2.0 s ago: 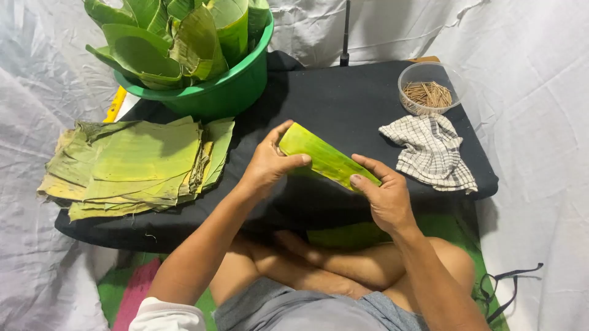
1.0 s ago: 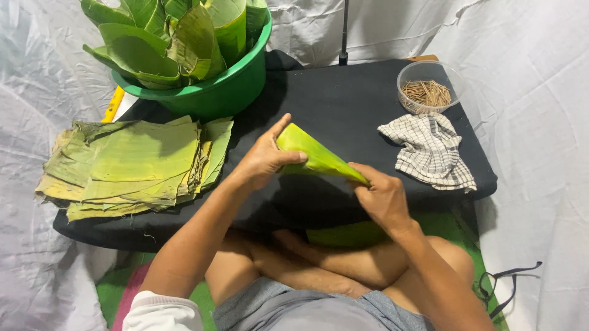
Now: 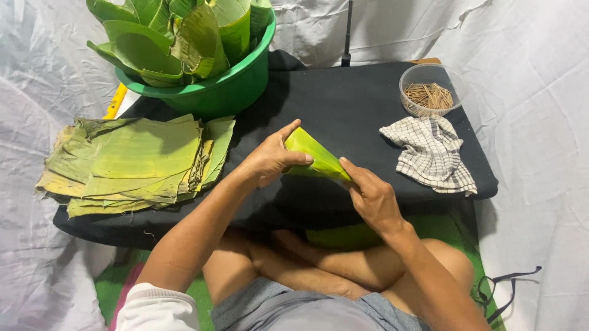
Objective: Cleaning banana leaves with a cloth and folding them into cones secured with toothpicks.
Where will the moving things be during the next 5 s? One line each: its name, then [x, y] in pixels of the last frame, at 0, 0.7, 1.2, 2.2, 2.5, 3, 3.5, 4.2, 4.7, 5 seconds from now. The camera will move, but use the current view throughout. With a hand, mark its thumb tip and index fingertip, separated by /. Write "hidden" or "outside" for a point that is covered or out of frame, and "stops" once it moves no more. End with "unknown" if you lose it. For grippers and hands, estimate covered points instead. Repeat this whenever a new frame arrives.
rolled banana leaf cone: [316, 156] [334, 143] [350, 136] [342, 130] [325, 135] [308, 152] [307, 156] [302, 153] [307, 157] [305, 158]
wooden toothpick: hidden hidden hidden hidden hidden [329, 163] hidden hidden [379, 150] [380, 153]
left hand: [314, 161]/[299, 120] [322, 144]/[300, 105] [336, 136]/[315, 100] [325, 132]/[302, 96] [313, 140]/[289, 103] [296, 154]/[267, 113] [297, 164]/[270, 114] [280, 151]/[255, 121] [283, 152]/[280, 138] [285, 153]/[284, 138]
right hand: [349, 181]/[341, 159] [421, 140]/[420, 132] [422, 96]/[417, 93] [402, 92]/[405, 82] [356, 150]/[351, 142] [339, 167]/[332, 165] [338, 171]/[334, 168] [380, 160]/[376, 151] [382, 159]/[382, 148] [384, 157]/[378, 143]

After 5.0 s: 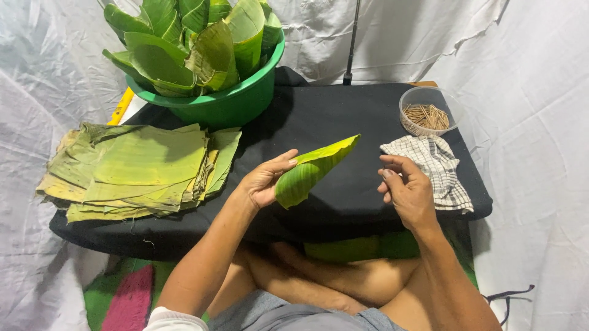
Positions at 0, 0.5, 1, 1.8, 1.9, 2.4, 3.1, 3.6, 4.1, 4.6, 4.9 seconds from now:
rolled banana leaf cone: [311, 169] [323, 182] [325, 190] [324, 186] [322, 183] [320, 180] [317, 177] [320, 176] [327, 164] [323, 167] [325, 174]
wooden toothpick: [384, 166] [368, 147] [364, 153] [379, 156] [373, 156] [363, 163] [362, 170] [358, 177] [336, 184] stops
left hand: [293, 163]/[290, 150] [304, 175]/[301, 158] [306, 181]/[305, 164] [304, 177]/[298, 157] [303, 174]/[293, 148] [300, 167]/[293, 144] [304, 152]/[296, 137] [313, 168]/[301, 126] [315, 169]/[293, 114] [322, 186]/[303, 137] [320, 182]/[298, 132]
right hand: [388, 170]/[383, 157] [353, 181]/[355, 151] [356, 186]/[359, 163] [392, 169]/[374, 165] [381, 172]/[370, 164] [355, 192]/[355, 171] [357, 189]/[356, 181] [359, 195]/[354, 187] [345, 194]/[345, 179] [344, 192]/[340, 187] [343, 195]/[339, 190]

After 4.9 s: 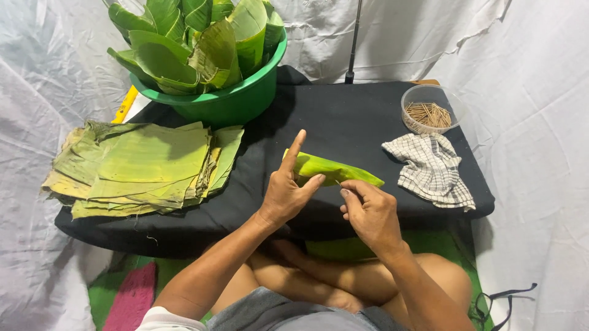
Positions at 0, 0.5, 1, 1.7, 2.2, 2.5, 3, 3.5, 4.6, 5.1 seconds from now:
rolled banana leaf cone: [328, 170] [323, 168] [320, 172] [325, 170] [322, 174] [323, 177] [329, 166] [333, 152] [331, 180] [331, 178]
left hand: [322, 178]/[301, 129] [322, 182]/[305, 135] [324, 189]/[306, 138] [316, 182]/[299, 135] [317, 188]/[304, 140] [314, 187]/[302, 134] [298, 135]/[269, 95] [346, 187]/[323, 149] [326, 184]/[316, 153] [316, 185]/[317, 160]
right hand: [345, 191]/[341, 186] [347, 189]/[341, 183] [340, 189]/[336, 185] [348, 194]/[340, 185] [346, 199]/[339, 190] [347, 193]/[352, 184] [353, 181]/[353, 166] [337, 190]/[347, 165] [363, 192]/[371, 168] [307, 218]/[325, 183]

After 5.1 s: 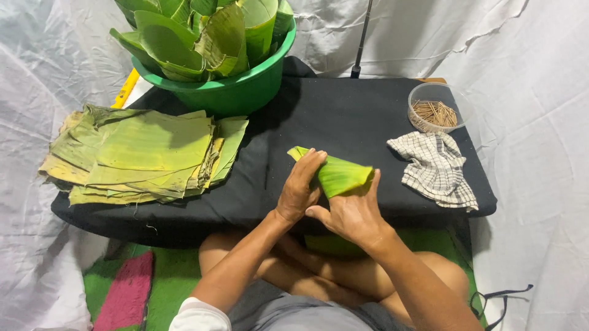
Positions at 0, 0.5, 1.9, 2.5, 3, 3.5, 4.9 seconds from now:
rolled banana leaf cone: [337, 173] [336, 174] [340, 149] [349, 167] [346, 165] [350, 166] [344, 166]
left hand: [322, 179]/[324, 154] [322, 176]/[329, 157] [328, 175]/[319, 138] [338, 190]/[323, 144] [337, 181]/[321, 139] [336, 184]/[322, 141] [333, 171]/[327, 142]
right hand: [311, 211]/[330, 177] [305, 213]/[331, 174] [346, 178]/[348, 165] [332, 186]/[344, 164] [335, 185]/[341, 166] [340, 181]/[342, 170] [347, 175]/[352, 158]

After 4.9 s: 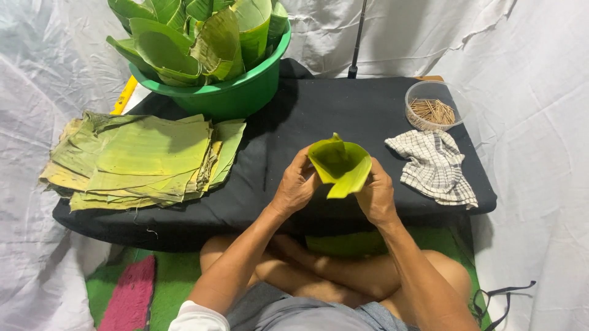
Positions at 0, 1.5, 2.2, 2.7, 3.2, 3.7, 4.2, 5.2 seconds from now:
rolled banana leaf cone: [340, 166] [297, 133] outside outside [241, 8] stops
left hand: [329, 171]/[323, 143] [289, 146]/[280, 122] [237, 17]/outside outside outside [190, 141]/[180, 125] [213, 161]/[201, 149] [216, 154]/[201, 141]
right hand: [343, 175]/[348, 158] [307, 156]/[316, 141] [272, 36]/[281, 7] outside [271, 28]/outside [333, 158]/[335, 143] [329, 172]/[331, 160] [293, 153]/[288, 146]

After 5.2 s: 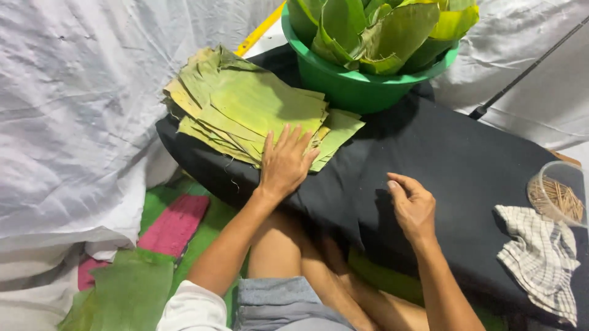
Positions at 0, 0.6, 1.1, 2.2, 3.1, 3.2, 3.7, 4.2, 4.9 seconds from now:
flat rectangular banana leaf sheet: [267, 105] [267, 105] [272, 111] [274, 112] [277, 126] [278, 122] [297, 111] [405, 166] [481, 213]
left hand: [320, 151]/[309, 132] [253, 113]/[243, 95] [232, 106]/[218, 83] [230, 107]/[230, 82] [237, 106]/[234, 104] [235, 103]/[233, 105] [244, 104]/[244, 99] [336, 149]/[341, 130] [386, 180]/[388, 160]
right hand: [393, 185]/[390, 175] [345, 144]/[344, 137] [323, 133]/[333, 134] [330, 148]/[346, 131] [350, 136]/[346, 127] [350, 135]/[347, 128] [344, 141]/[350, 133] [436, 191]/[443, 183] [490, 236]/[501, 231]

